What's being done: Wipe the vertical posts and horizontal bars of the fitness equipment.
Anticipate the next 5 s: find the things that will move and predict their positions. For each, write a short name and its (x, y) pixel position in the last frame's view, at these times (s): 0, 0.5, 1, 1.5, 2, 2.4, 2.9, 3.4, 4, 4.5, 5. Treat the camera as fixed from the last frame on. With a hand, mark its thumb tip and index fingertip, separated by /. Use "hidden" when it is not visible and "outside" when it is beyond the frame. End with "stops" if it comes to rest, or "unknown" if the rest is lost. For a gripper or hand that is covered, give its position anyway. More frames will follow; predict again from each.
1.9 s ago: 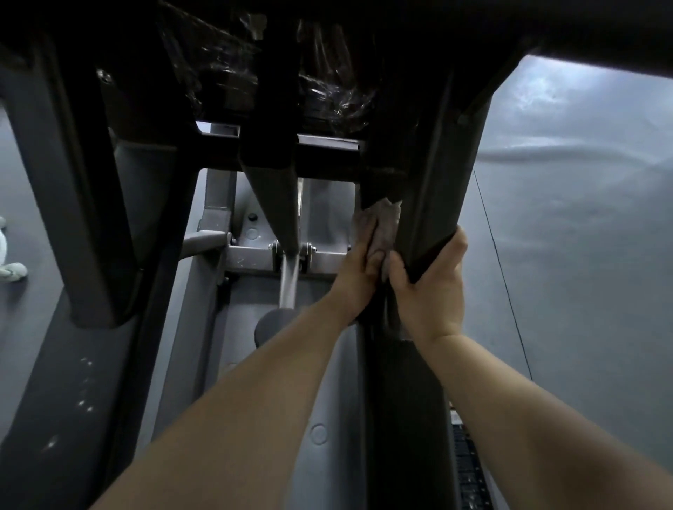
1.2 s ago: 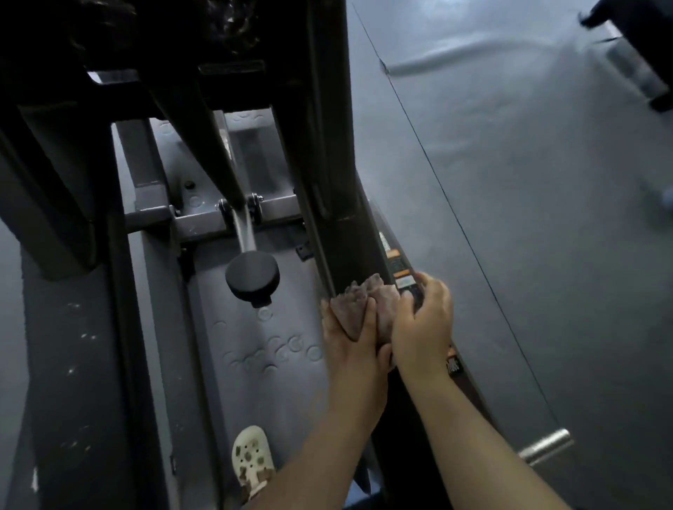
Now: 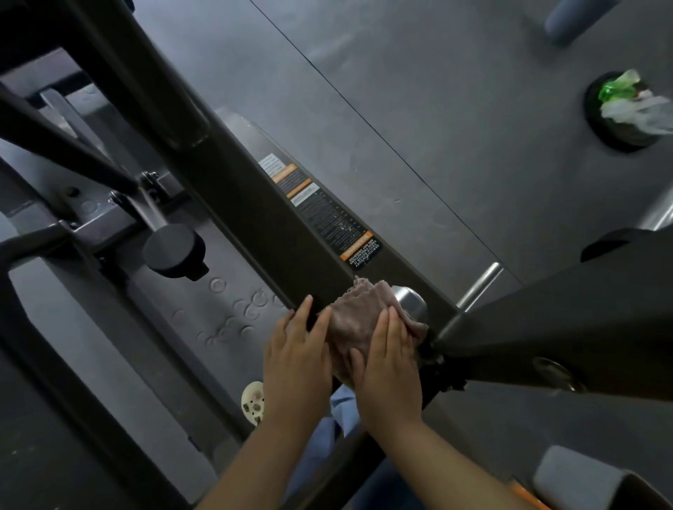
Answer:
grayish-pink cleaning cloth: (366, 319) (349, 313) (276, 209) (228, 144) (234, 162) (217, 138) (152, 51) (187, 90) (227, 135) (264, 224) outside
left hand: (329, 357)/(323, 319) (281, 274)/(266, 238) (256, 246)/(243, 214) (178, 179)/(171, 145) (179, 115)/(134, 74) (172, 97)/(134, 66) (181, 96)/(132, 60) (178, 89)/(134, 63) (181, 106)/(142, 70) (215, 314)/(173, 282) outside
right hand: (354, 337)/(386, 316) (353, 321)/(376, 307) (269, 201)/(294, 206) (185, 197)/(182, 138) (229, 160)/(218, 116) (209, 123)/(198, 90) (169, 76)/(134, 48) (80, 11)/outside (220, 130)/(207, 101) (264, 261)/(249, 200) outside

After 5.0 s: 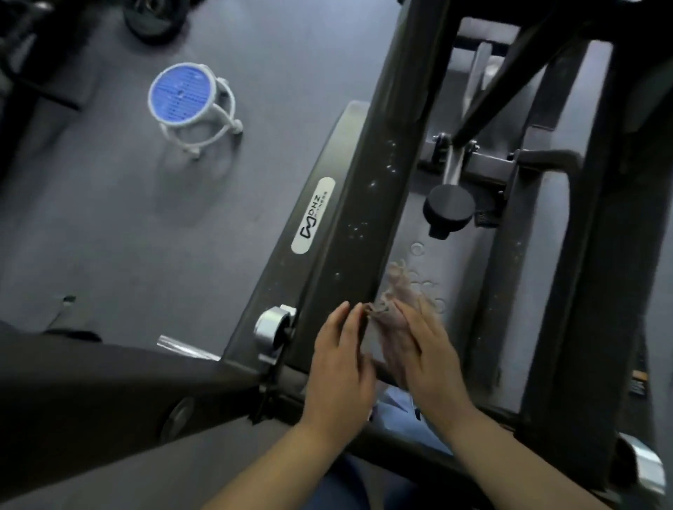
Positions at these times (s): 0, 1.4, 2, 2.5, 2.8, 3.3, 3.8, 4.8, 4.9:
grayish-pink cleaning cloth: (395, 310) (364, 210) (374, 180) (394, 156) (418, 114) (446, 48) (461, 5) (388, 238) (378, 275)
left hand: (366, 349)/(362, 299) (317, 302)/(298, 265) (345, 229)/(327, 203) (359, 168)/(350, 144) (383, 133)/(371, 120) (392, 131)/(375, 122) (393, 131)/(379, 117) (358, 189)/(353, 165) (348, 228)/(345, 199)
right hand: (390, 321)/(376, 289) (348, 233)/(353, 190) (350, 216)/(363, 167) (374, 183)/(397, 149) (404, 114)/(430, 96) (426, 78)/(445, 11) (421, 28)/outside (354, 252)/(360, 235) (342, 288)/(347, 271)

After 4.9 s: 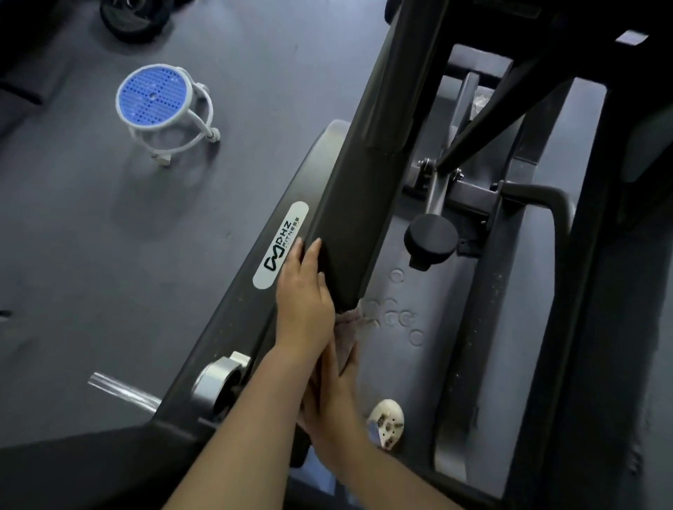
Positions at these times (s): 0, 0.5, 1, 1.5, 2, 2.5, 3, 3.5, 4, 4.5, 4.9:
grayish-pink cleaning cloth: (347, 334) (314, 371) (290, 416) (258, 389) (270, 334) (313, 315) (334, 257) (371, 166) (387, 35) (405, 14) (400, 34)
left hand: (317, 269)/(315, 234) (258, 391)/(262, 344) (224, 463)/(225, 412) (228, 455)/(225, 405) (266, 388)/(251, 338) (302, 294)/(278, 295) (333, 238)/(306, 206) (353, 129)/(348, 125) (418, 39)/(410, 50) (431, 20)/(417, 15) (410, 39)/(390, 27)
right hand: (302, 350)/(309, 327) (286, 380)/(324, 333) (291, 492)/(263, 433) (267, 464)/(258, 437) (285, 396)/(263, 370) (341, 299)/(335, 268) (362, 207)/(368, 168) (390, 89)/(392, 57) (397, 84)/(386, 33) (396, 104)/(387, 44) (397, 101)/(388, 40)

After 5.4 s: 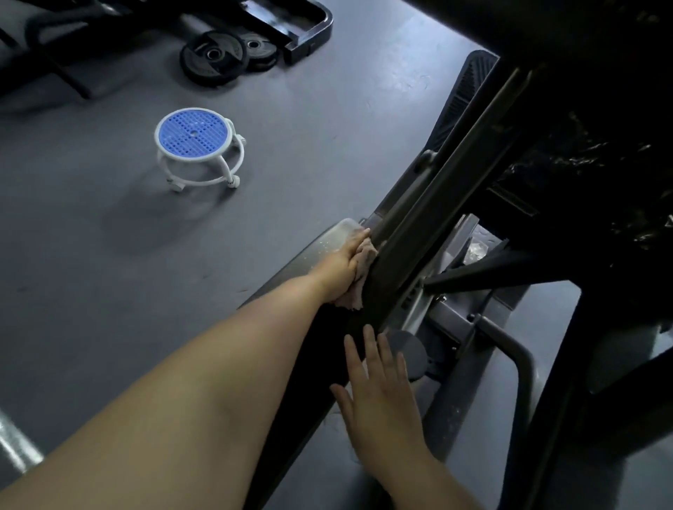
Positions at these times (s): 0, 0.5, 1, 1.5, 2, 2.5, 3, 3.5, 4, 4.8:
grayish-pink cleaning cloth: (359, 273) (264, 405) outside outside outside outside outside outside outside outside
left hand: (362, 251)/(366, 230) (271, 391)/(268, 343) outside outside outside outside outside outside outside outside
right hand: (335, 385)/(350, 359) (283, 479)/(299, 414) outside outside outside outside outside outside outside outside

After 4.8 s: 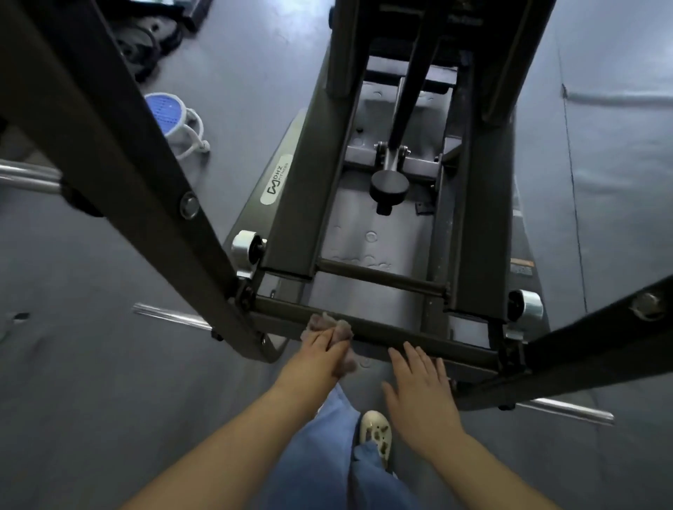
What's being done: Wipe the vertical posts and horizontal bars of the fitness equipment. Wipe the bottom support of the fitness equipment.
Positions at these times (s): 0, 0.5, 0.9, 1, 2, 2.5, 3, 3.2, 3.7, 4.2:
grayish-pink cleaning cloth: (330, 336) (263, 386) (68, 307) outside (104, 190) outside (48, 167) (81, 180) (83, 193) (33, 196)
left hand: (343, 365)/(350, 329) (284, 377)/(283, 360) (91, 321)/(87, 265) (8, 302)/(0, 226) (87, 200)/(123, 154) outside/(59, 169) (16, 168)/(73, 173) (49, 167)/(97, 179) (69, 164)/(75, 187) (33, 147)/(22, 170)
right hand: (383, 372)/(391, 333) (334, 405)/(334, 349) (161, 367)/(162, 301) (101, 344)/(109, 278) (18, 194)/(70, 177) outside/(5, 156) (12, 160)/(62, 188) (63, 160)/(100, 212) (66, 182)/(75, 210) (39, 185)/(15, 208)

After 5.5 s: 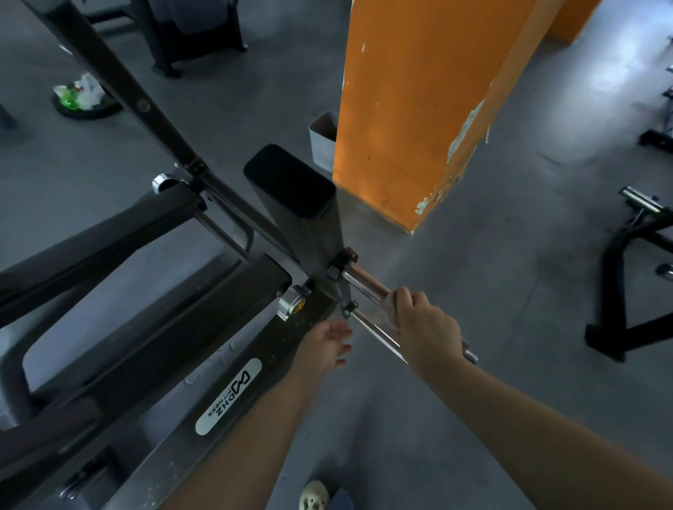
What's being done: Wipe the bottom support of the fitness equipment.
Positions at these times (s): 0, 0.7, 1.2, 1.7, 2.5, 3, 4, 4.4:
grayish-pink cleaning cloth: (389, 310) (399, 317) (457, 351) (461, 377) (394, 372) (359, 324) (357, 316) (371, 329)
left hand: (339, 343)/(350, 326) (410, 323)/(402, 310) (445, 367)/(437, 362) (454, 384)/(460, 376) (380, 380)/(381, 379) (358, 335)/(356, 320) (345, 319)/(356, 310) (365, 328)/(377, 328)
right hand: (403, 319)/(402, 296) (419, 344)/(410, 292) (460, 403)/(452, 376) (464, 410)/(457, 367) (398, 396)/(407, 355) (367, 330)/(366, 310) (357, 316)/(361, 305) (374, 328)/(374, 313)

